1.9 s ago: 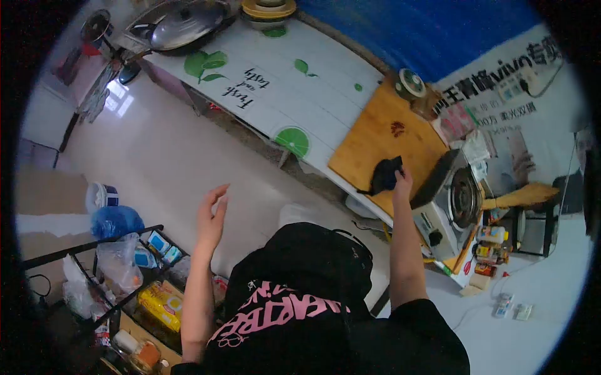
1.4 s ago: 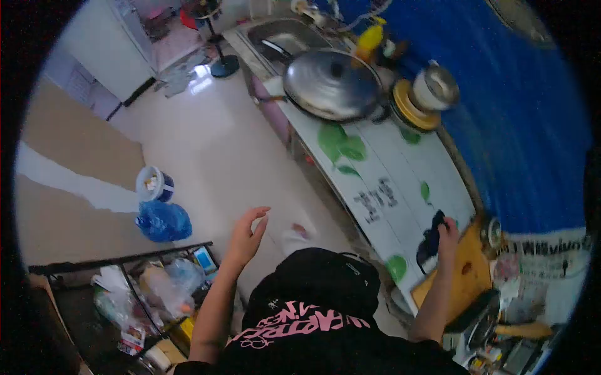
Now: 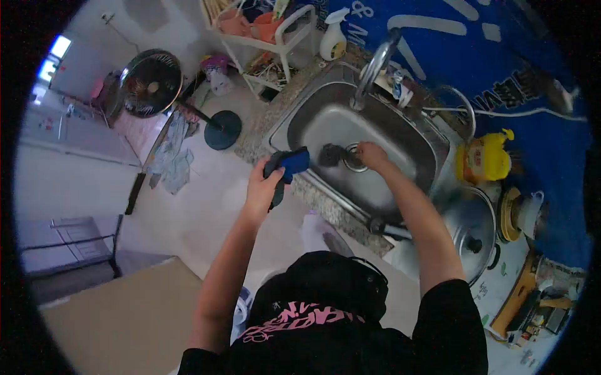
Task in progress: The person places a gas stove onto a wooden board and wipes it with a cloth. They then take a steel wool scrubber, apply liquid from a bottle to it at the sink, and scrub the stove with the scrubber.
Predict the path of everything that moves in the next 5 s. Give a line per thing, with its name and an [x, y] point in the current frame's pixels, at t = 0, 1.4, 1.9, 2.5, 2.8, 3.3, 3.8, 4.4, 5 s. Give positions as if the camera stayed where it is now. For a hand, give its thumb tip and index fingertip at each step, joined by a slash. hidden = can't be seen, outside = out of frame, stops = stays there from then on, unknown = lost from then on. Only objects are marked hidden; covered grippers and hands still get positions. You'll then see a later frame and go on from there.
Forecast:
dark blue-gray cleaning cloth: [285, 169] [318, 140] [318, 140] [318, 140] [318, 140] [318, 140] [318, 140] hidden hidden
steel wool scrubber: [333, 155] [429, 164] [479, 159] [490, 151] [491, 150] [491, 160] [451, 303] outside outside
left hand: [280, 169]/[276, 159] [432, 162]/[431, 156] [479, 150]/[476, 148] [490, 142]/[487, 136] [488, 138]/[490, 136] [488, 144]/[490, 146] [469, 292]/[469, 291] [478, 361]/[474, 359] [499, 331]/[497, 331]
right hand: [359, 157]/[359, 151] [479, 172]/[480, 166] [508, 136]/[510, 134] [505, 136]/[507, 134] [504, 135]/[506, 135] [507, 143]/[512, 141] [461, 310]/[470, 290] outside outside

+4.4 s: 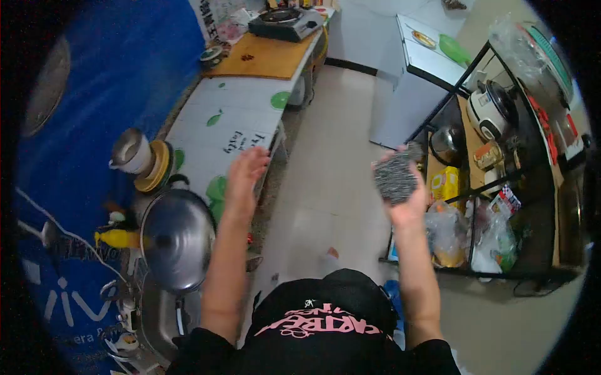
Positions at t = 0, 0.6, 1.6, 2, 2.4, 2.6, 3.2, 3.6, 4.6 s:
steel wool scrubber: [396, 177] [420, 77] [340, 10] [331, 16] [320, 14] [318, 15] [320, 15] [325, 19] [322, 15]
left hand: [251, 152]/[261, 150] [270, 77]/[274, 80] [312, 8]/[310, 8] [307, 12]/[305, 10] stops
right hand: [413, 164]/[402, 149] [427, 71]/[422, 64] [340, 5]/[336, 6] [331, 12]/[328, 14] [317, 13]/[314, 15] [315, 13]/[312, 16] [318, 13]/[316, 15] [321, 20]/[320, 20] [319, 15]/[319, 15]

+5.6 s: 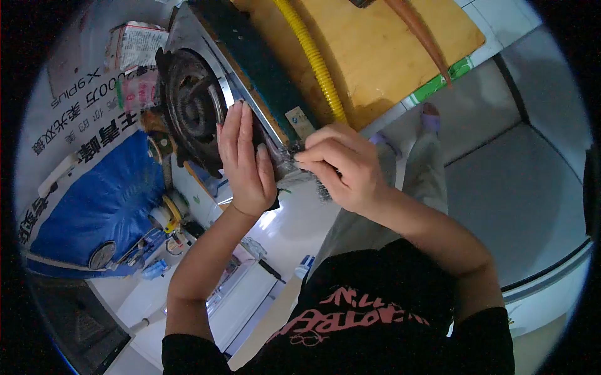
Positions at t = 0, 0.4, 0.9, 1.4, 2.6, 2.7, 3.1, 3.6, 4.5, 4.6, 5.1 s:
steel wool scrubber: [317, 169] [342, 158] [344, 171] [319, 167] [395, 145] [364, 140] [305, 141] [271, 104] [294, 143] [285, 131] [340, 159]
right hand: [306, 161]/[309, 157] [336, 140]/[337, 135] [335, 162]/[336, 152] [302, 154]/[303, 148] [385, 122]/[388, 117] [357, 116]/[359, 109] [291, 132]/[293, 128] [257, 88]/[264, 85] [274, 121]/[283, 118] [264, 106]/[274, 103] [317, 140]/[325, 136]

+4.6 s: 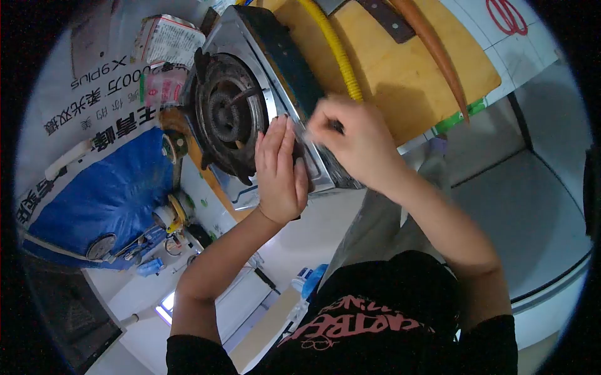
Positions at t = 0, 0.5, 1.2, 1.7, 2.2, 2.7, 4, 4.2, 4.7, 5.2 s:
steel wool scrubber: [327, 150] [373, 180] [367, 161] [355, 173] [343, 168] [348, 176] [345, 169] [355, 159] [341, 182] [346, 162]
right hand: [311, 126]/[319, 124] [356, 162]/[362, 159] [349, 149]/[352, 143] [348, 161]/[351, 158] [348, 169]/[347, 165] [343, 169]/[346, 167] [339, 160]/[339, 154] [346, 151]/[347, 145] [340, 182]/[335, 173] [335, 152]/[333, 145]

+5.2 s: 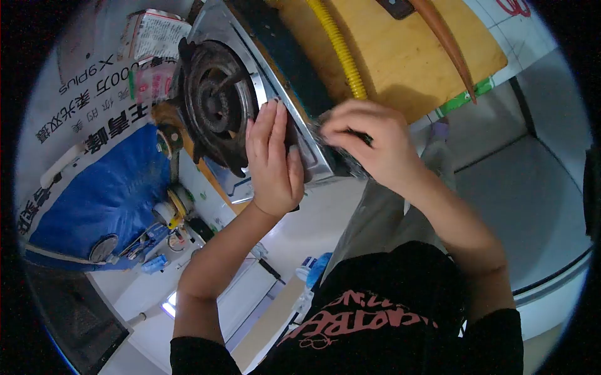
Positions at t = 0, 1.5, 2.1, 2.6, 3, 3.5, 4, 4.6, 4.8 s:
steel wool scrubber: [344, 148] [293, 64] [285, 55] [300, 75] [310, 92] [326, 103] [321, 89] [316, 72] [319, 117]
right hand: [331, 137]/[329, 129] [272, 48]/[278, 50] [264, 40]/[268, 41] [273, 53]/[278, 57] [278, 62]/[283, 64] [297, 83]/[303, 81] [292, 60]/[296, 63] [288, 58]/[294, 57] [306, 100]/[312, 97]

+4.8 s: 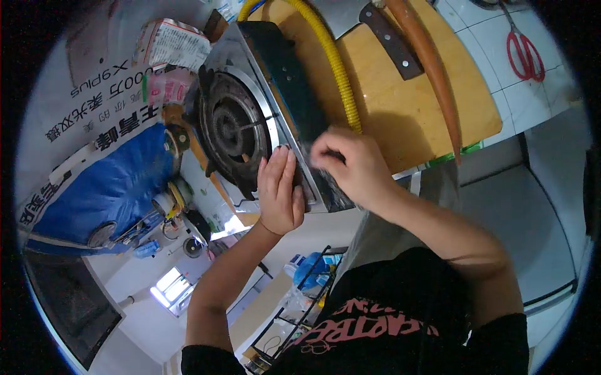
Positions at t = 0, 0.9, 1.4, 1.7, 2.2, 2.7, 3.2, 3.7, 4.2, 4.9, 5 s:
steel wool scrubber: [324, 172] [353, 189] [311, 148] [285, 54] [277, 65] [301, 94] [283, 69] [314, 103] [299, 90] [296, 93] [306, 97]
right hand: [316, 156]/[320, 153] [340, 163]/[342, 162] [297, 131]/[298, 130] [264, 30]/[265, 29] [257, 45]/[259, 44] [269, 67]/[273, 65] [258, 47]/[257, 40] [283, 77]/[282, 70] [271, 57]/[275, 59] stops

